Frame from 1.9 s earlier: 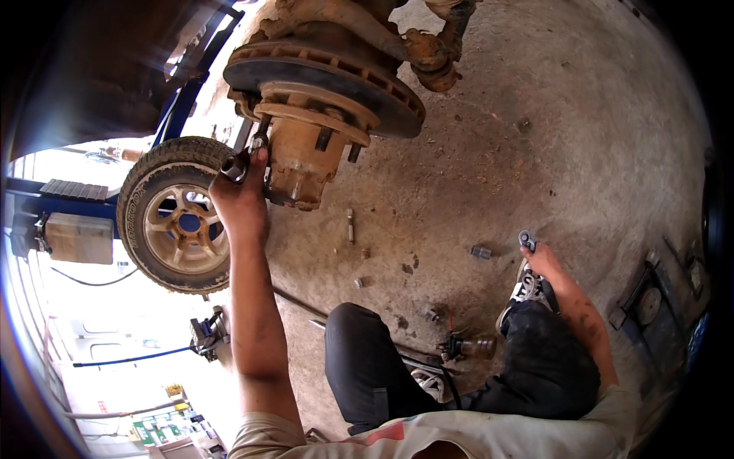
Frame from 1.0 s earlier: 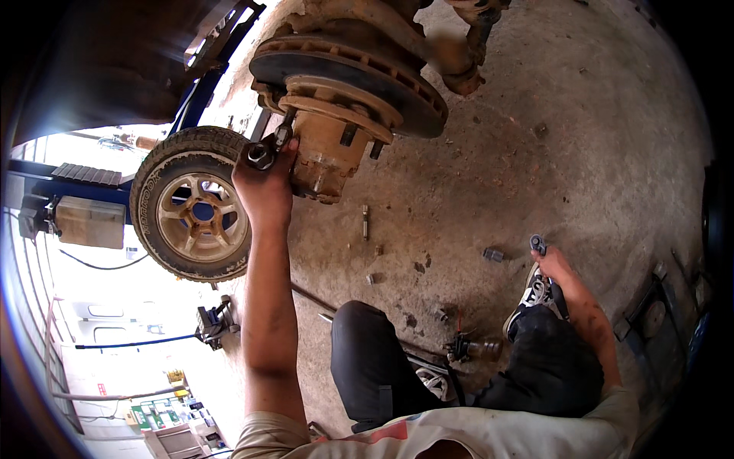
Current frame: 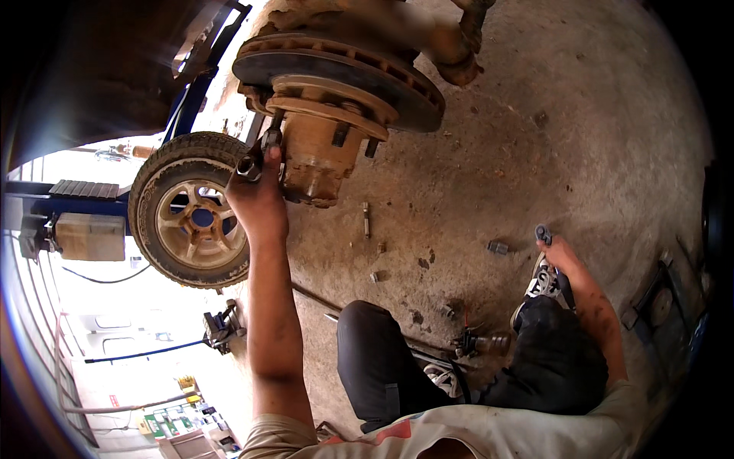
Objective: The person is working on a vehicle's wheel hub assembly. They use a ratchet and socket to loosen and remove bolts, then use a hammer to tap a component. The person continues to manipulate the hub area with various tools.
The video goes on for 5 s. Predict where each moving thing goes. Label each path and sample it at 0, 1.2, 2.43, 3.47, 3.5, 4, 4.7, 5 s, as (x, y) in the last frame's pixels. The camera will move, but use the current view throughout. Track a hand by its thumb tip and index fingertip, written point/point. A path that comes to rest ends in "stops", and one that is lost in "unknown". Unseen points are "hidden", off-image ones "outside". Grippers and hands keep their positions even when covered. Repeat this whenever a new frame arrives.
left hand: (275, 149)/(270, 149) (269, 150)/(260, 145) (270, 155)/(259, 146) (264, 151)/(254, 143) (264, 150)/(256, 144) (273, 151)/(259, 138) (268, 149)/(260, 144) (263, 149)/(263, 158)

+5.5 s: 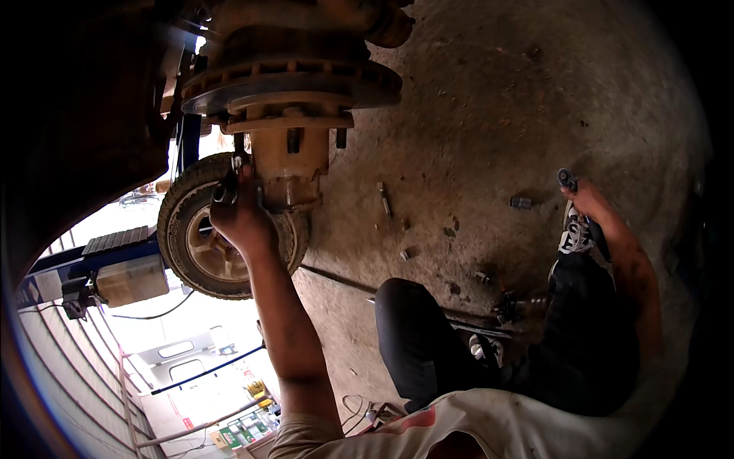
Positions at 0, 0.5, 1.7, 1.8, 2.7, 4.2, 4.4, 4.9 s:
chrome ratchet wrench with dark grip: (586, 207) (586, 207) (588, 206) (589, 206) (552, 211) (302, 163) (294, 186) (251, 240)
deep chrome socket: (224, 193) (226, 189) (242, 176) (243, 169) (260, 165) (258, 143) (264, 150) (208, 218)
left hand: (246, 168)/(242, 166) (242, 168)/(249, 167) (242, 192)/(244, 193) (243, 186)/(244, 187) (233, 215)/(247, 160) (254, 191)/(273, 150) (252, 191)/(272, 149) (258, 187)/(281, 148)
right hand: (564, 188)/(575, 195) (563, 190)/(574, 197) (566, 189)/(577, 198) (567, 188)/(578, 197) (514, 197)/(532, 195) (268, 215)/(274, 187) (274, 212)/(298, 189) (267, 251)/(300, 252)

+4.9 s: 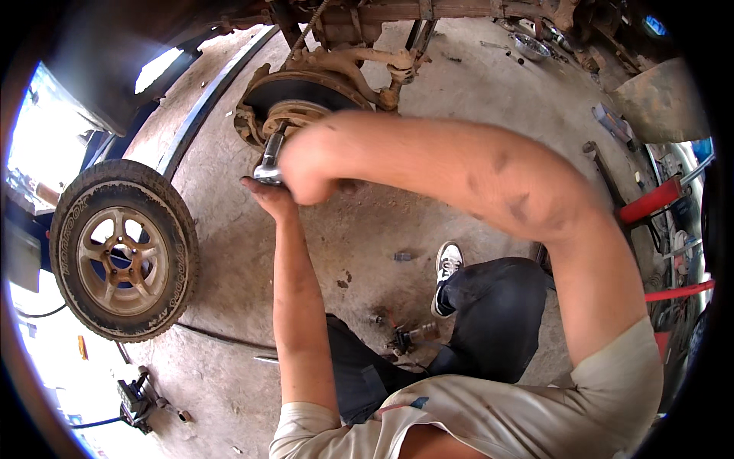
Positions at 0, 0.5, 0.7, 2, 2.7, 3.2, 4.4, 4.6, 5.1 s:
chrome ratchet wrench with dark grip: (300, 178) (322, 197) (306, 176) (314, 198) (337, 179) (329, 201) (333, 190) (329, 185) (324, 199)
deep chrome socket: (273, 149) (279, 152) (286, 146) (267, 150) (278, 145) (273, 146) (264, 151) (269, 152) (288, 143)
left hand: (241, 180)/(270, 160) (259, 176)/(270, 170) (257, 181)/(263, 175) (272, 155)/(258, 169) (281, 156)/(262, 161) (275, 153)/(260, 167) (265, 168)/(245, 174) (268, 161)/(253, 164) (236, 158)/(243, 157)
right hand: (321, 183)/(336, 193) (336, 213)/(344, 203) (332, 198)/(341, 194) (317, 211)/(331, 200) (339, 192)/(333, 161) (363, 218)/(346, 204) (349, 207)/(355, 201) (348, 204)/(359, 198) (354, 223)/(351, 210)

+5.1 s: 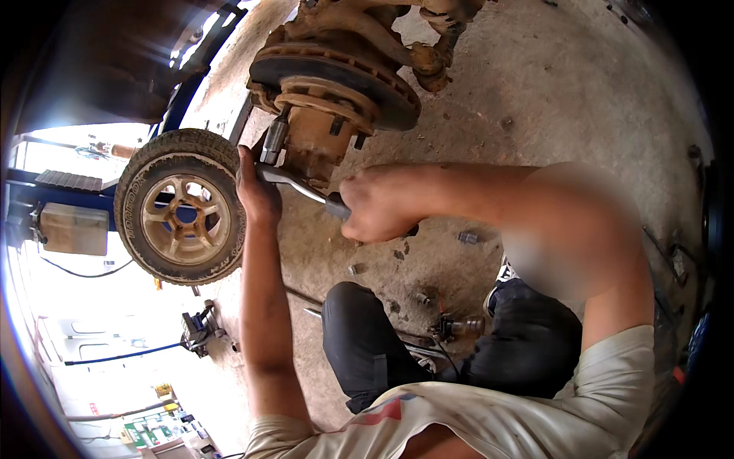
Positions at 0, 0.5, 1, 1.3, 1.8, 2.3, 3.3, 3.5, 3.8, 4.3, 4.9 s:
chrome ratchet wrench with dark grip: (329, 202) (319, 200) (301, 190) (337, 195) (291, 177) (328, 187) (294, 183) (320, 191) (329, 169) (299, 190) (303, 188)
deep chrome socket: (274, 141) (268, 148) (265, 148) (275, 142) (271, 140) (276, 141) (256, 152) (268, 146) (266, 148) (261, 153) (266, 149)
left hand: (243, 148)/(260, 139) (236, 166)/(262, 140) (244, 172)/(266, 147) (247, 171)/(263, 147) (257, 171)/(256, 160) (259, 165)/(255, 148) (251, 145)/(272, 132) (260, 137)/(281, 126) (252, 142)/(272, 130) (243, 149)/(280, 123) (246, 148)/(284, 122)
right hand: (362, 235)/(366, 214) (346, 232)/(363, 221) (333, 219)/(358, 222) (370, 219)/(375, 200) (345, 223)/(366, 225) (358, 214)/(353, 187) (309, 207)/(350, 202) (321, 209)/(356, 192) (318, 208)/(353, 202) (323, 211)/(363, 205) (302, 217)/(338, 211)

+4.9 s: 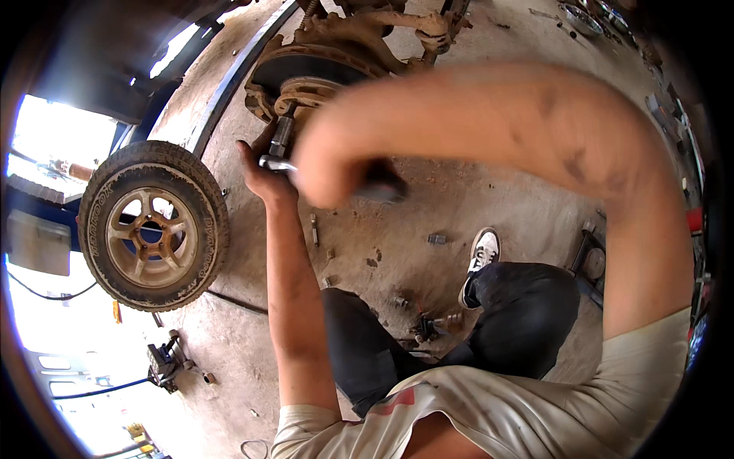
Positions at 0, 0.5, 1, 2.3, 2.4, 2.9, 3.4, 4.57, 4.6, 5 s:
chrome ratchet wrench with dark grip: (315, 173) (325, 164) (320, 175) (335, 184) (345, 184) (288, 160) (289, 163) (391, 289) (397, 291) (476, 291)
deep chrome socket: (281, 135) hidden hidden (277, 137) (283, 129) (284, 125) (286, 126) (349, 272) (357, 270) (291, 180)
left hand: (238, 146)/(275, 124) (227, 149)/(270, 123) (227, 152)/(270, 127) (239, 160)/(268, 128) (271, 168)/(284, 143) (331, 161)/(305, 144) (328, 161)/(304, 141) (375, 248)/(360, 251) (380, 245)/(365, 249) (293, 162)/(289, 158)
right hand: (315, 201)/(348, 195) (320, 203)/(349, 191) (294, 195)/(321, 185) (319, 196)/(330, 176) (301, 182)/(313, 166) (272, 175)/(289, 163) (286, 179)/(287, 166) (358, 308)/(378, 287) (363, 309)/(381, 288) (430, 271)/(434, 264)

